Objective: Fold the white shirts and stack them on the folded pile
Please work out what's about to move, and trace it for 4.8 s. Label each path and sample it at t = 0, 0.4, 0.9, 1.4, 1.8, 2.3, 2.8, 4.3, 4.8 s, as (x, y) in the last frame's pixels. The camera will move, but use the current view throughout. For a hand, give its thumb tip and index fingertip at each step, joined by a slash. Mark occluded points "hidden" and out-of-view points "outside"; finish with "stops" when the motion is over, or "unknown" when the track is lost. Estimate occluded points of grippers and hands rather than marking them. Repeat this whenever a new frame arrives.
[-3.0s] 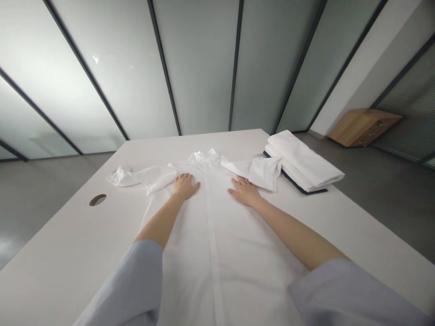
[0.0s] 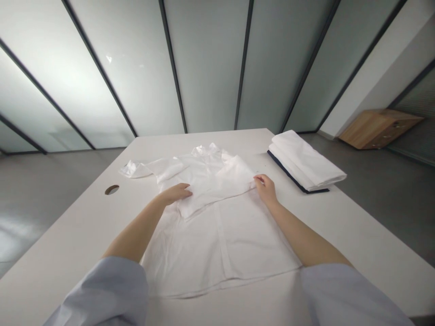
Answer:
left hand: (193, 194)/(193, 188) (179, 208)/(181, 205) (188, 188)/(188, 181) (188, 190)/(188, 183) (188, 190)/(189, 183) (189, 189)/(189, 182) (188, 188)/(188, 181) (188, 189)/(188, 182) (171, 179)/(168, 174)
right hand: (256, 179)/(253, 179) (256, 178)/(254, 179) (252, 174)/(251, 173) (234, 161)/(234, 159) (244, 153)/(245, 156) (249, 164)/(252, 165) (246, 182)/(245, 175) (246, 185)/(245, 178) (245, 185)/(245, 178)

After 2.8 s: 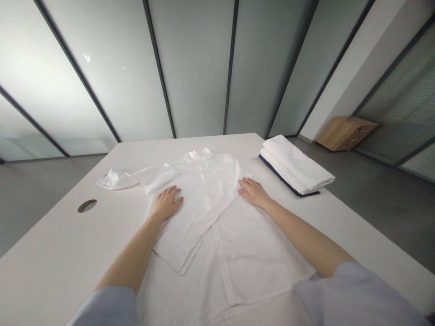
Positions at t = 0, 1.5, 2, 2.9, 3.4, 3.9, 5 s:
left hand: (180, 198)/(180, 190) (180, 199)/(179, 190) (160, 189)/(157, 183) (199, 201)/(201, 194) (195, 199)/(197, 191) (197, 199)/(195, 189) (184, 195)/(188, 187)
right hand: (240, 188)/(239, 180) (240, 191)/(239, 184) (240, 191)/(239, 184) (240, 191)/(239, 184) (233, 185)/(233, 184) (204, 174)/(200, 175) (240, 174)/(234, 174)

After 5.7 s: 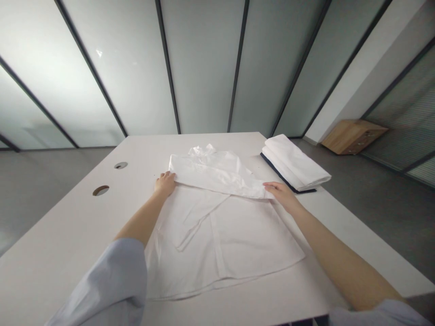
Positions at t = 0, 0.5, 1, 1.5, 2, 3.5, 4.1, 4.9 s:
white button-up shirt: (215, 213) (212, 212) (212, 213) (215, 219) (218, 222) (216, 241) stops
left hand: (171, 182)/(176, 176) (159, 178)/(158, 170) (182, 181)/(175, 174) (188, 187)/(180, 178) (188, 180)/(182, 173) (196, 177)/(188, 164) (190, 180)/(194, 177) (202, 185)/(192, 176)
right hand: (264, 187)/(261, 186) (265, 198)/(260, 198) (242, 191)/(240, 184) (249, 200)/(246, 192) (229, 181)/(233, 172) (225, 175)/(221, 171) (228, 175)/(224, 171) (220, 185)/(224, 175)

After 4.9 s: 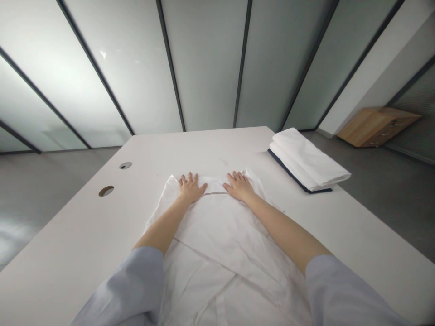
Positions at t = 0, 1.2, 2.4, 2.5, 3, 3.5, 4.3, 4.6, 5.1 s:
white button-up shirt: (223, 244) (218, 210) (214, 185) stops
left hand: (205, 185)/(195, 175) (214, 180)/(209, 171) (203, 197)/(201, 185) stops
right hand: (224, 185)/(228, 174) (220, 192)/(223, 180) (236, 194)/(235, 185) (237, 194)/(236, 185) (237, 194)/(236, 185) (240, 192)/(239, 186) (240, 189)/(237, 186) (239, 192)/(237, 193) (234, 200)/(232, 186)

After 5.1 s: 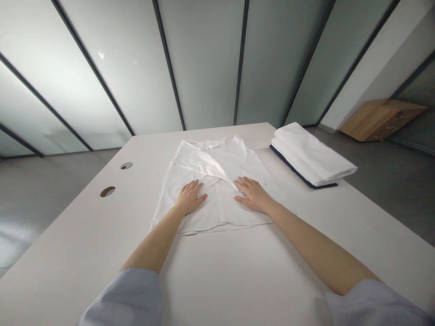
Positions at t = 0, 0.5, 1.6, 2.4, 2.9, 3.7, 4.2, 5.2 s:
white button-up shirt: (217, 183) (217, 183) (217, 182) (218, 182) (218, 182) (215, 182) (216, 175) (216, 173)
left hand: (205, 195)/(203, 184) (207, 186)/(203, 183) (205, 179)/(203, 173) (205, 179)/(203, 173) (200, 185)/(199, 183) (202, 196)/(200, 196) (208, 199)/(202, 188) (216, 214)/(215, 195)
right hand: (236, 197)/(234, 183) (235, 198)/(234, 186) (249, 184)/(252, 177) (251, 182)/(249, 170) (236, 195)/(235, 184) (235, 194)/(238, 196) (234, 195)/(234, 186) (229, 213)/(222, 203)

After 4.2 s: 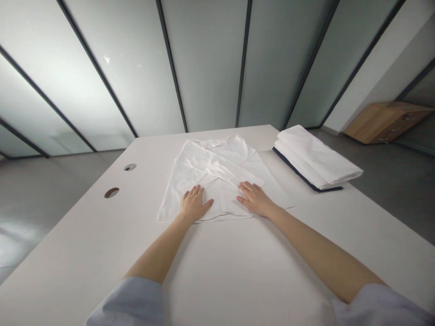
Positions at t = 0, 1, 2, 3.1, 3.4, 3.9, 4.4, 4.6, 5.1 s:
white button-up shirt: (219, 177) (219, 175) (219, 174) (219, 186) (221, 190) (217, 190) (217, 189) (218, 190) (218, 184)
left hand: (211, 201)/(204, 190) (219, 216)/(218, 197) (205, 209)/(214, 200) (154, 210)/(156, 213) (151, 177)/(157, 179) (197, 182)/(189, 172) (199, 186)/(190, 177) (198, 186)/(196, 180) (221, 193)/(208, 182)
right hand: (237, 197)/(237, 188) (232, 215)/(225, 205) (248, 204)/(233, 195) (297, 197)/(292, 200) (293, 161)/(289, 165) (236, 175)/(237, 168) (239, 182)/(240, 174) (239, 183)/(240, 175) (234, 183)/(232, 176)

